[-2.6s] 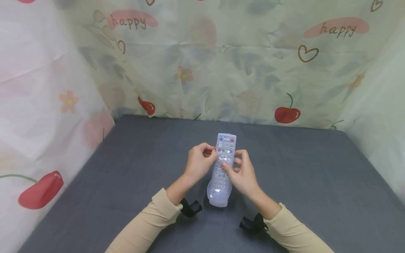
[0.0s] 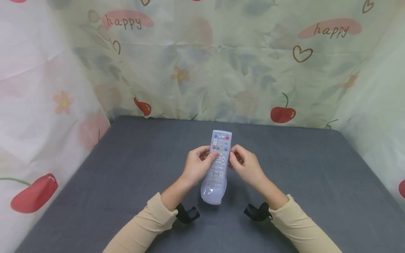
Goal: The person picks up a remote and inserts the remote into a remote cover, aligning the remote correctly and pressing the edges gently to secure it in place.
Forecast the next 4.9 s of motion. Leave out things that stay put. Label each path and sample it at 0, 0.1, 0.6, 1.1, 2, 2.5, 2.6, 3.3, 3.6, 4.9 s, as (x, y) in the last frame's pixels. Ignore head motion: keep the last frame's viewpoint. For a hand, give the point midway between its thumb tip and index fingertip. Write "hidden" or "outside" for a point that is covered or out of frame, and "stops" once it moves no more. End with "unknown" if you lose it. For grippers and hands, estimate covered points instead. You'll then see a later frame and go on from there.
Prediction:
white remote control: (217, 166) (217, 166) (220, 167) (220, 161) (224, 159) (222, 167) (222, 166) (224, 169) (223, 173) (219, 181)
translucent silicone remote cover: (216, 169) (217, 169) (219, 170) (220, 164) (224, 160) (222, 174) (222, 173) (223, 174) (223, 178) (219, 186)
left hand: (217, 150) (217, 149) (219, 149) (218, 147) (215, 153) (214, 155) (214, 154) (218, 158) (216, 149) (217, 151)
right hand: (229, 155) (229, 155) (231, 157) (223, 161) (229, 158) (229, 157) (230, 155) (229, 152) (224, 158) (226, 164)

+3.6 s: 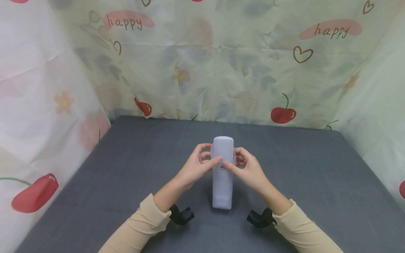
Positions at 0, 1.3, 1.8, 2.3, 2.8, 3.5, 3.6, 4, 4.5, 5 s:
white remote control: (223, 173) (219, 181) (218, 180) (219, 181) (219, 183) (218, 184) (218, 185) (222, 187) (224, 187) (225, 186)
translucent silicone remote cover: (223, 179) (219, 187) (218, 186) (219, 187) (219, 189) (217, 190) (218, 191) (222, 192) (224, 191) (226, 190)
left hand: (216, 150) (218, 151) (217, 150) (217, 148) (218, 150) (219, 150) (219, 150) (221, 151) (223, 154) (224, 154)
right hand: (225, 158) (226, 164) (228, 158) (227, 158) (228, 158) (227, 159) (227, 158) (230, 153) (232, 147) (232, 145)

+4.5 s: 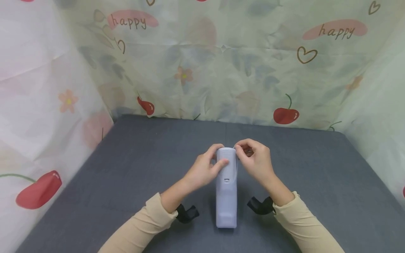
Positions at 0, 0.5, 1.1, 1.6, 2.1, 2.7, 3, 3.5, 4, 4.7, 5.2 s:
white remote control: (227, 187) (228, 186) (225, 183) (225, 178) (223, 176) (228, 177) (228, 177) (227, 179) (228, 185) (227, 187) (227, 182)
translucent silicone remote cover: (227, 191) (228, 190) (225, 186) (225, 181) (223, 179) (228, 180) (228, 180) (228, 183) (229, 189) (228, 191) (228, 185)
left hand: (226, 154) (227, 154) (225, 151) (224, 147) (222, 146) (221, 146) (216, 148) (218, 155) (217, 160) (216, 149) (211, 145)
right hand: (235, 147) (235, 145) (234, 148) (230, 146) (226, 149) (228, 151) (229, 151) (227, 154) (224, 159) stops

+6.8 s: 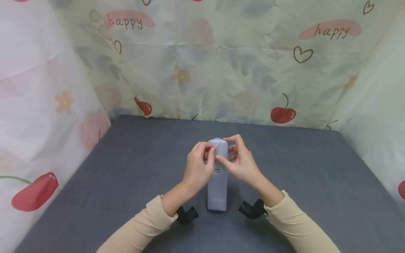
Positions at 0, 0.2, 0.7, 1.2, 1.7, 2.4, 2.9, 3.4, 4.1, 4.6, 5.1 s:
white remote control: (218, 175) (220, 174) (220, 172) (219, 174) (219, 173) (221, 173) (223, 174) (222, 174) (221, 175) (222, 164) (225, 158)
translucent silicone remote cover: (218, 178) (220, 177) (220, 175) (219, 177) (219, 176) (221, 175) (223, 177) (222, 177) (221, 178) (222, 168) (225, 159)
left hand: (215, 150) (218, 149) (217, 148) (219, 151) (218, 150) (219, 150) (220, 150) (219, 151) (217, 146) (213, 140) (213, 152)
right hand: (220, 149) (221, 146) (223, 145) (230, 143) (228, 146) (227, 150) (227, 143) (227, 143) (226, 145) (222, 158) (227, 158)

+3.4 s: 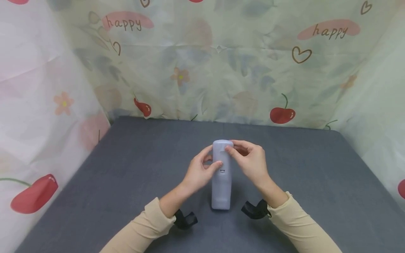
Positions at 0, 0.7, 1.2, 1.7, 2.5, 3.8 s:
white remote control: (221, 175) (221, 176) (221, 165) (224, 159) (219, 155) (220, 167)
translucent silicone remote cover: (221, 178) (221, 179) (221, 168) (224, 160) (219, 156) (220, 168)
left hand: (219, 152) (217, 146) (212, 140) (212, 152) (213, 156) (214, 174)
right hand: (227, 144) (225, 146) (222, 159) (227, 159) (228, 156) (224, 176)

